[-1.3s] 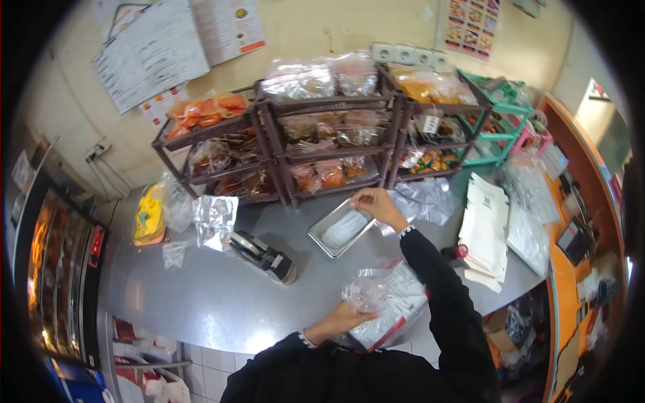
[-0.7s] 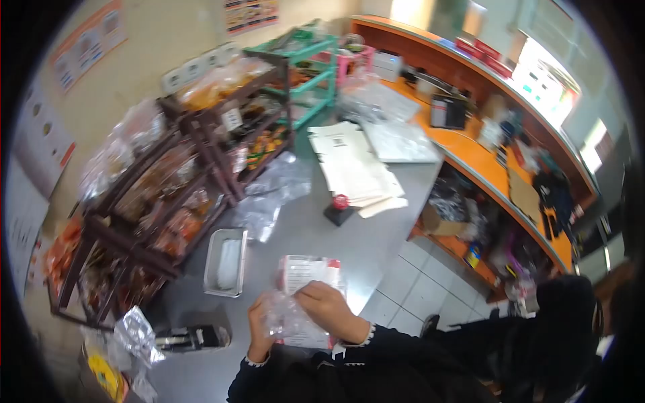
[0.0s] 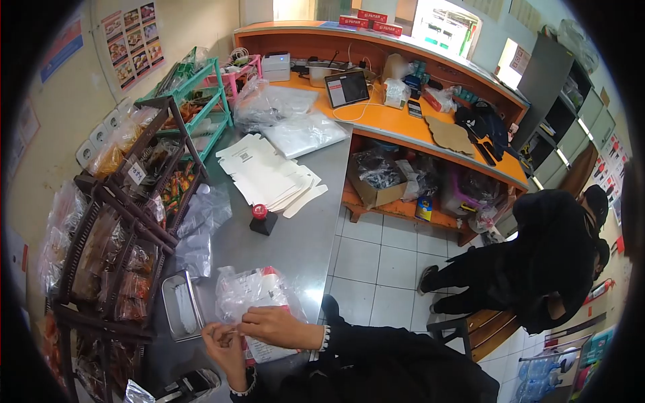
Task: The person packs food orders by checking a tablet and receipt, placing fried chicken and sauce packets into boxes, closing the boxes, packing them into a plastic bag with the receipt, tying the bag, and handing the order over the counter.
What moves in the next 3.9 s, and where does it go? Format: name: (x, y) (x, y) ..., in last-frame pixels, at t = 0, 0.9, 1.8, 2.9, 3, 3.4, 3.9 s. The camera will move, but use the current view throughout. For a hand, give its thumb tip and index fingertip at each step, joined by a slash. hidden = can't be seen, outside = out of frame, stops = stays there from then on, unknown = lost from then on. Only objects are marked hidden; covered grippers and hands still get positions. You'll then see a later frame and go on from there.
clear plastic bag with red-and-white food boxes: (260, 312) (260, 317) (289, 281) (408, 95) (418, 97) (445, 44) (423, 38)
left hand: (236, 328)/(218, 324) (240, 333)/(219, 332) (279, 274)/(275, 265) (337, 93)/(325, 87) (335, 97)/(325, 91) (339, 94)/(328, 91) (341, 100)/(324, 89)
right hand: (249, 334)/(244, 327) (247, 334)/(246, 328) (360, 254)/(354, 253) (420, 93)/(419, 91) (429, 90)/(429, 89) (455, 28)/(455, 29) (429, 22)/(431, 21)

